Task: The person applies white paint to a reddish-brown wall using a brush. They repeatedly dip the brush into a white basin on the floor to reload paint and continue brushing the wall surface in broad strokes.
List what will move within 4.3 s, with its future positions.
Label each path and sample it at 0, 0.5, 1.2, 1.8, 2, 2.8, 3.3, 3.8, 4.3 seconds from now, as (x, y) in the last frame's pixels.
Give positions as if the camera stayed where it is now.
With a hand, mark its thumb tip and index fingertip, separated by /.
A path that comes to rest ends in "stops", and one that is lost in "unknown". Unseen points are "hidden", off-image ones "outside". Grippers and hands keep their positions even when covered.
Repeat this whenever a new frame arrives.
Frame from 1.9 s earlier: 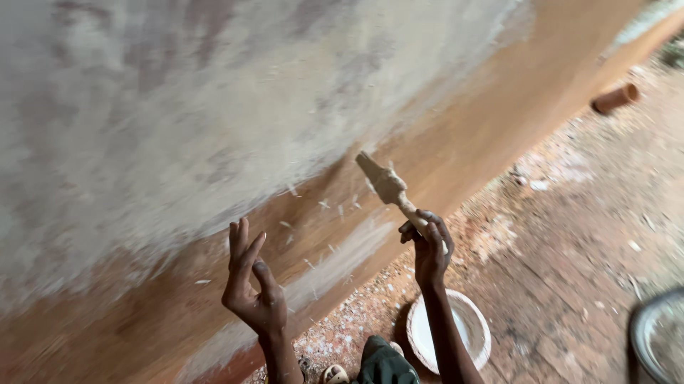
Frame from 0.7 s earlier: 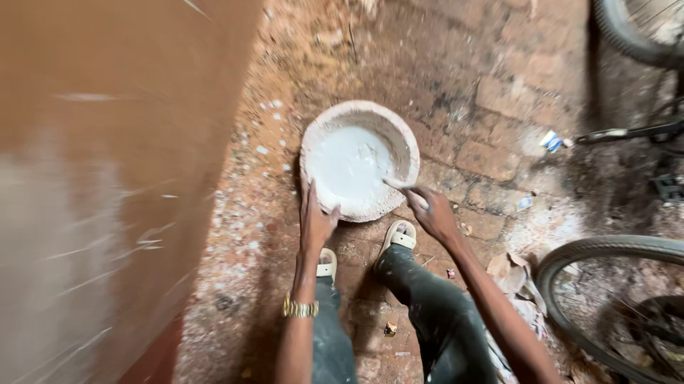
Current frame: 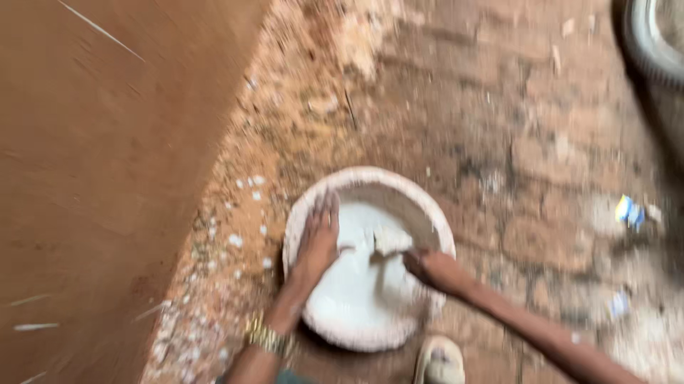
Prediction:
paint-coated brush: (398, 245) (406, 228) (396, 244) (399, 240) (404, 230) (358, 237) (351, 282) (402, 271) (400, 260)
left hand: (365, 247)/(341, 177) (349, 269)/(330, 217) (339, 283)/(320, 212) (339, 283)/(320, 210) (340, 286)/(325, 213) (306, 258)/(322, 205) (302, 255)/(325, 210) (308, 260)/(330, 217) (309, 263)/(332, 222)
right hand: (395, 261)/(391, 248) (416, 253)/(414, 241) (401, 266)/(399, 257) (407, 264)/(406, 254) (414, 255)/(412, 239) (381, 264)/(375, 251) (373, 307)/(358, 294) (404, 297)/(394, 277) (395, 279)/(384, 262)

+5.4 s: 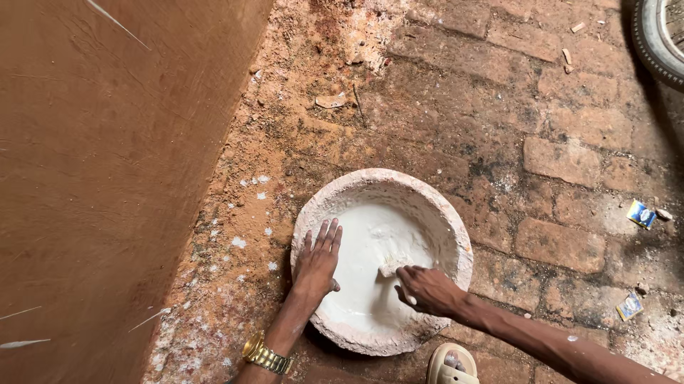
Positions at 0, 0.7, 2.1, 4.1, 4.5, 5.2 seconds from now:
paint-coated brush: (394, 270) (395, 273) (408, 241) outside hidden hidden
left hand: (338, 294)/(339, 220) (345, 299)/(345, 224) (356, 297)/(349, 216) unknown
right hand: (394, 287)/(395, 276) (400, 297)/(400, 286) (413, 254)/(414, 246) outside unknown

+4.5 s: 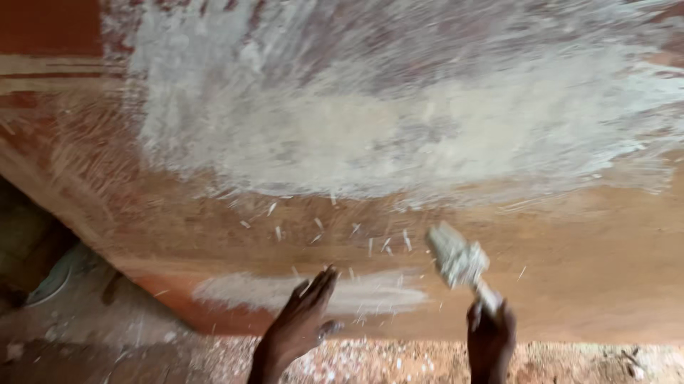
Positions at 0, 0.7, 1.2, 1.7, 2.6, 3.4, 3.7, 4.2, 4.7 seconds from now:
paint-coated brush: (468, 269) (518, 195) (378, 220) (505, 172) (526, 200) (527, 204) (360, 222) (494, 182) (483, 197)
left hand: (345, 329)/(337, 272) (342, 220)/(348, 191) (336, 197)/(335, 176) (329, 199)/(329, 181) (330, 195)/(336, 178) (313, 198)/(309, 173) (299, 197)/(294, 170) (282, 197)/(271, 164) (321, 194)/(310, 161)
right hand: (509, 302)/(484, 287) (533, 250)/(527, 236) (392, 260)/(398, 252) (503, 229)/(507, 225) (527, 258)/(522, 241) (521, 264)/(528, 250) (387, 271)/(392, 264) (479, 244)/(474, 230) (477, 255)/(486, 247)

